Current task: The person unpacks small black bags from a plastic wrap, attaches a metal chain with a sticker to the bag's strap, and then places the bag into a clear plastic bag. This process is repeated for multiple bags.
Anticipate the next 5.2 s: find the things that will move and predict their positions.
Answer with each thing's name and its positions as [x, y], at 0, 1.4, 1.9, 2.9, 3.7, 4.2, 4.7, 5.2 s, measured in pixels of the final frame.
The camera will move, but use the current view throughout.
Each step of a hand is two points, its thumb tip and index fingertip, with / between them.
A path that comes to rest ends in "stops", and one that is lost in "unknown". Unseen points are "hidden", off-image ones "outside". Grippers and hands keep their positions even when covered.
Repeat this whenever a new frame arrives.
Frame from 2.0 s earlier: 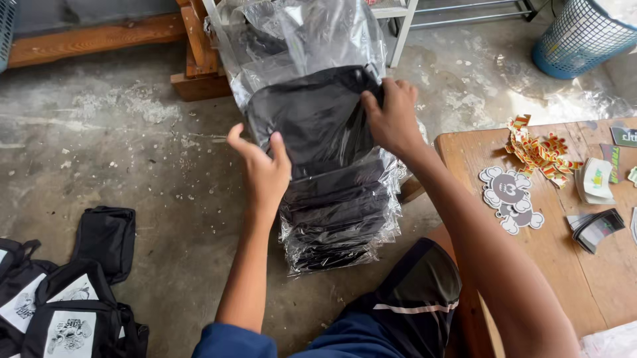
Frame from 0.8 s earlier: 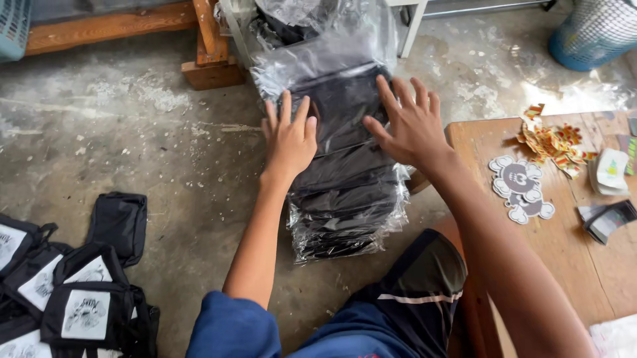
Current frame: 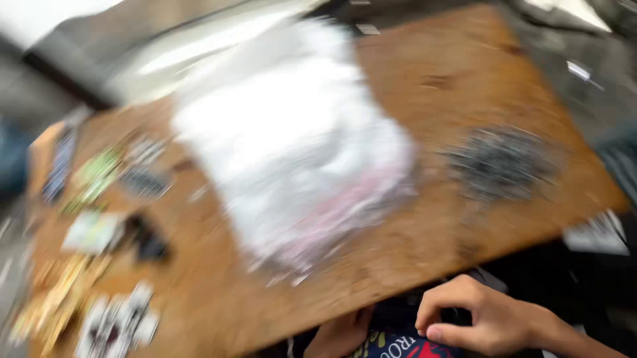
black pouch with white Gear 5 cartoon patch: hidden [578, 284] [475, 179] [258, 201] [247, 181] [243, 172] [252, 183] [231, 148]
left hand: [371, 304]/[373, 286] [499, 287]/[496, 293] [457, 276]/[431, 202] [196, 173]/[211, 175] [176, 166]/[210, 192] [170, 154]/[210, 186] [175, 160]/[214, 186] [213, 158]/[220, 169]
right hand: [425, 332]/[424, 332] [605, 323]/[593, 307] [518, 249]/[532, 185] [252, 104]/[259, 124] [253, 104]/[261, 103] [254, 89]/[257, 75] [261, 91]/[267, 113] [241, 55]/[243, 68]

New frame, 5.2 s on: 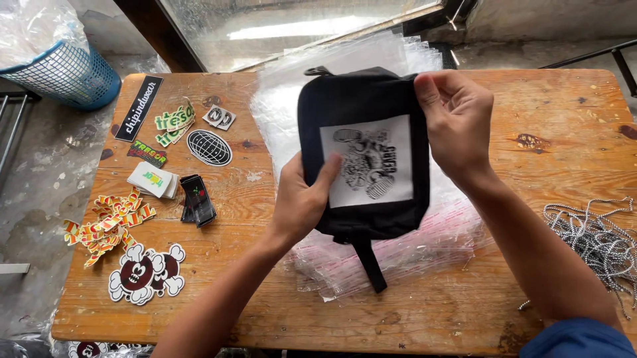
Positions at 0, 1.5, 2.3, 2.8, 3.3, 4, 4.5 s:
black pouch with white Gear 5 cartoon patch: [364, 156] [334, 135] [383, 102] [385, 114] [362, 128] stops
left hand: [341, 157]/[339, 169] [292, 144]/[293, 169] [352, 185]/[351, 175] [353, 188]/[357, 185] [326, 170]/[314, 147] [441, 277]/[449, 269] [458, 284]/[462, 278]
right hand: [418, 75]/[410, 85] [374, 194]/[421, 161] [430, 118]/[425, 127] [422, 99]/[418, 114] [449, 134]/[454, 128] [628, 205]/[621, 202] [608, 199]/[618, 222]

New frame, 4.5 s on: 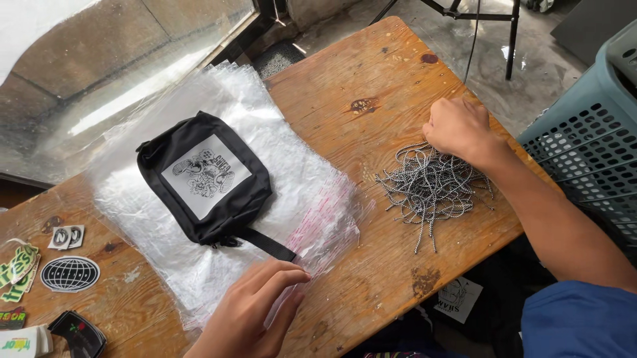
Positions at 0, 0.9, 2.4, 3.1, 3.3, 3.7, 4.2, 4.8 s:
black-and-white chain-like cord: [430, 145] outside [187, 261] hidden hidden hidden [253, 236] [252, 232]
maroon skull-and-crossbones tag: outside outside [224, 272] [253, 238] [256, 242] [259, 244] [263, 245] [271, 243]
left hand: [303, 293]/[308, 283] outside [195, 334]/[177, 318] [230, 254]/[227, 260] [233, 258]/[228, 264] [234, 259]/[231, 264] [237, 263]/[233, 277] [238, 270]/[238, 287]
right hand: [429, 125]/[443, 140] [76, 345]/[70, 337] [215, 278]/[212, 275] [270, 218]/[261, 212] [269, 228]/[263, 226] [278, 216]/[266, 225] [266, 240]/[267, 240] [262, 246]/[259, 247]

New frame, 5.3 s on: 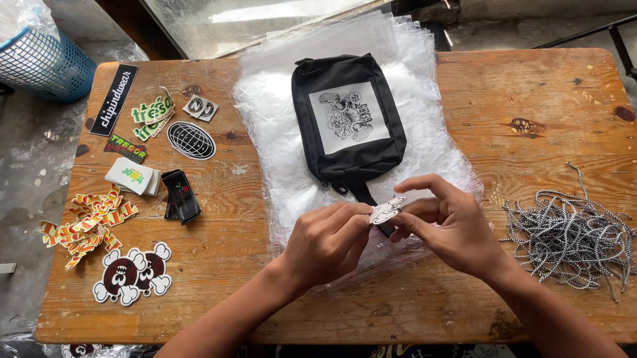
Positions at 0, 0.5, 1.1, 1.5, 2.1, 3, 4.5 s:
black-and-white chain-like cord: hidden hidden [400, 207] [409, 211] [449, 175] hidden [383, 182]
maroon skull-and-crossbones tag: [387, 210] [388, 212] [385, 215] [388, 213] [438, 189] [392, 214] [394, 195]
left hand: [370, 219]/[372, 228] [370, 220]/[373, 228] [365, 217]/[369, 227] [368, 220]/[368, 229] [337, 208]/[360, 181] [337, 203]/[353, 175] [330, 172]/[337, 174]
right hand: [396, 221]/[393, 192] [396, 223]/[397, 192] [398, 219]/[386, 207] [416, 195]/[405, 194] [426, 170]/[434, 162] [371, 190]/[367, 183] [394, 172]/[388, 174]

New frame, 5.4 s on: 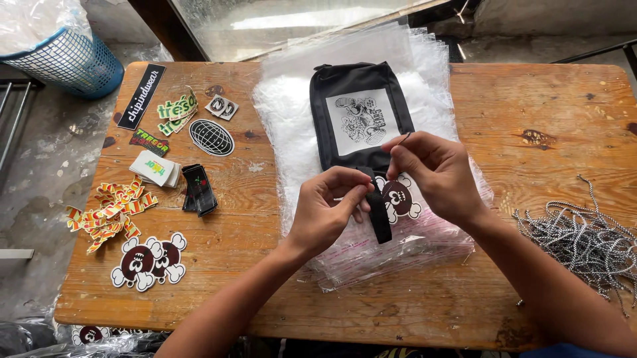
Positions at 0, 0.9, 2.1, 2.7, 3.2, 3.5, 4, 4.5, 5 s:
black-and-white chain-like cord: [389, 164] [367, 181] [377, 202] [375, 199] [373, 196] [373, 200] [366, 196] hidden hidden
maroon skull-and-crossbones tag: [397, 197] [394, 203] [398, 205] [401, 203] [404, 201] [416, 204] [393, 213] stops
left hand: [366, 184]/[369, 178] [366, 186]/[366, 182] [370, 193]/[370, 188] [370, 197]/[382, 192] [362, 193]/[364, 196] [368, 198]/[373, 201] [361, 197]/[362, 196] [367, 198]/[368, 201] [365, 197]/[368, 197]
right hand: [395, 150]/[386, 146] [375, 175]/[368, 176] [379, 192]/[376, 194] [372, 196]/[377, 197] [383, 194]/[384, 196] [376, 205]/[379, 209] [375, 187]/[369, 200] [367, 201]/[373, 204] [372, 195]/[372, 201]

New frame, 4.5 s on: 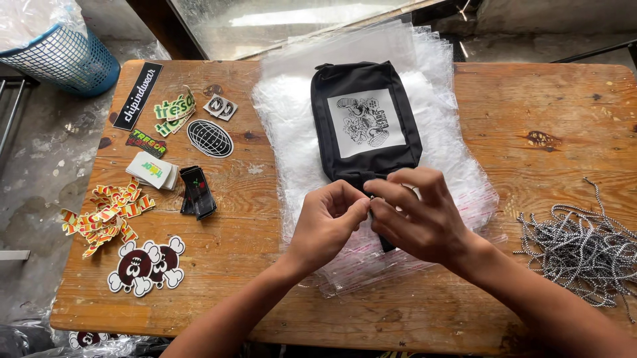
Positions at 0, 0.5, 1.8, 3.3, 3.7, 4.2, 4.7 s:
black pouch with white Gear 5 cartoon patch: [365, 121] [365, 121] [365, 121] [365, 121] [363, 124] [370, 132] [483, 211]
black-and-white chain-like cord: hidden hidden [372, 196] [367, 174] [357, 163] [388, 191] [497, 267]
maroon skull-and-crossbones tag: [396, 217] [396, 216] [399, 204] [402, 143] [358, 126] [374, 134] [476, 210]
left hand: [369, 202]/[370, 205] [367, 201]/[371, 202] [362, 196]/[367, 196] [343, 184]/[344, 185] [326, 164]/[310, 148] [370, 156]/[366, 154] [394, 221]/[369, 218]
right hand: [370, 205]/[376, 209] [375, 199]/[375, 206] [378, 193]/[380, 195] [410, 139]/[415, 120] [390, 132]/[424, 133] [446, 138]/[446, 123] [521, 265]/[528, 218]

